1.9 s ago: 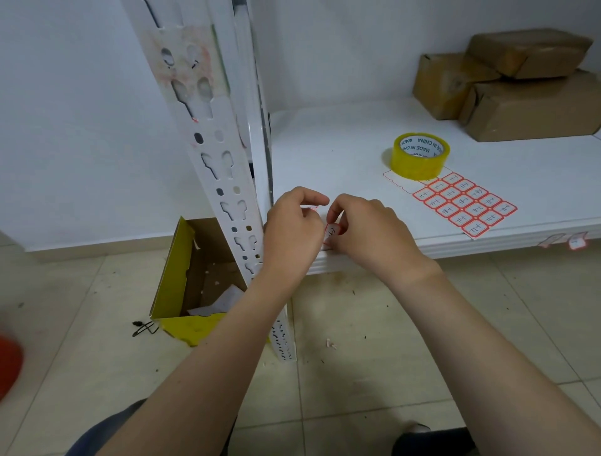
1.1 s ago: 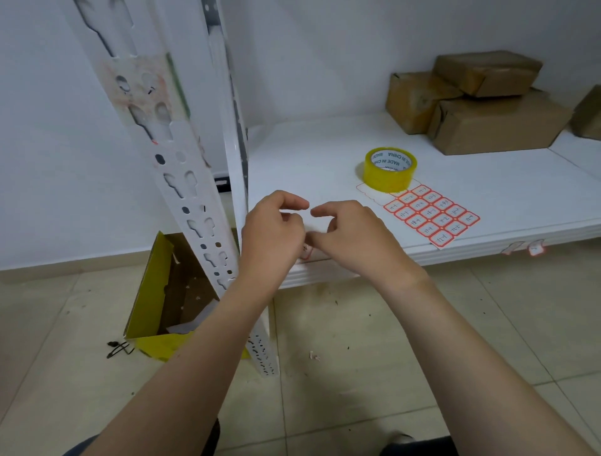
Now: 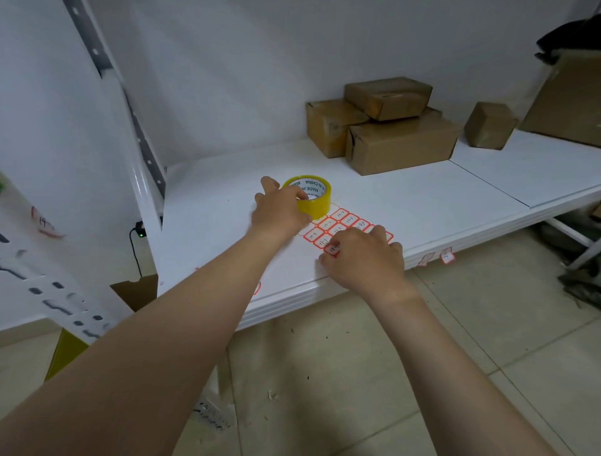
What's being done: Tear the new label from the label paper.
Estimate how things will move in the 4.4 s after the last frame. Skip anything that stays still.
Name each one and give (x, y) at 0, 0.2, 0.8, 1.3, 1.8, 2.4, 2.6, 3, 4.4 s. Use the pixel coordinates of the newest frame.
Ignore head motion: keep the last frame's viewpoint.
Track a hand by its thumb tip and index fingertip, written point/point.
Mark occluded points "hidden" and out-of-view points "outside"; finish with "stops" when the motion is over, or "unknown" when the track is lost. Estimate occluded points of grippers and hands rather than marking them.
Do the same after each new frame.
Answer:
yellow tape roll: (310, 196) (310, 199) (298, 199) (308, 212) stops
sheet of red-bordered labels: (336, 228) (337, 231) (338, 252) (351, 278) (360, 280) (353, 199) (354, 196) (359, 195) (404, 199)
new red-bordered label marked H-2: (339, 214) (340, 217) hidden hidden hidden hidden hidden (388, 179) hidden
left hand: (310, 217)/(305, 197) (311, 214)/(306, 199) (290, 202)/(283, 193) (324, 278)/(322, 285) (338, 249)/(342, 250) (353, 186)/(363, 189) (356, 175)/(366, 180) (351, 174)/(356, 183) (307, 157)/(328, 161)
right hand: (324, 252)/(334, 246) (326, 251)/(337, 249) (326, 248)/(322, 238) (347, 270)/(331, 260) (361, 246)/(343, 242) (374, 180)/(373, 182) (387, 172)/(381, 177) (394, 171)/(384, 181) (362, 186)/(355, 193)

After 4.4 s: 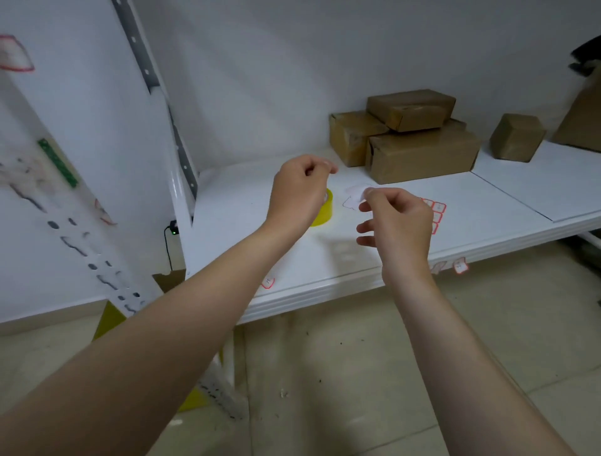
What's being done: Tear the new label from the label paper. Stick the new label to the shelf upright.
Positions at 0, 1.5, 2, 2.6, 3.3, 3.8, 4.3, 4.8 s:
new red-bordered label marked H-2: hidden (48, 160) (9, 159) (22, 168) (5, 178) (7, 172) (9, 171) (12, 170)
left hand: (320, 165)/(338, 169) outside/(23, 166) (13, 185)/(0, 169) outside/(8, 164) outside outside outside outside
right hand: (370, 193)/(362, 198) (57, 165)/(51, 184) (25, 165)/(7, 175) (53, 170)/(36, 175) (42, 170)/(24, 181) (39, 163)/(22, 169) (38, 163)/(25, 171) (38, 163)/(34, 175)

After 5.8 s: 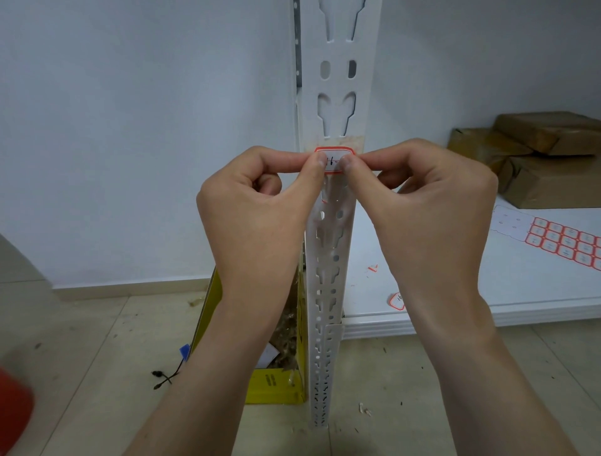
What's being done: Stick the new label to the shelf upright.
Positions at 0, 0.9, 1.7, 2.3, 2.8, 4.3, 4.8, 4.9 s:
left hand: (323, 149)/(318, 156) (329, 145)/(316, 155) (322, 138)/(302, 115) (310, 143)/(296, 120) (312, 162)/(292, 125) (322, 141)/(303, 133) (304, 141)/(306, 136) (314, 143)/(305, 135)
right hand: (351, 148)/(355, 155) (354, 146)/(370, 156) (350, 140)/(361, 123) (366, 143)/(367, 137) (357, 163)/(361, 142) (346, 141)/(359, 156) (360, 137)/(360, 162) (346, 140)/(357, 158)

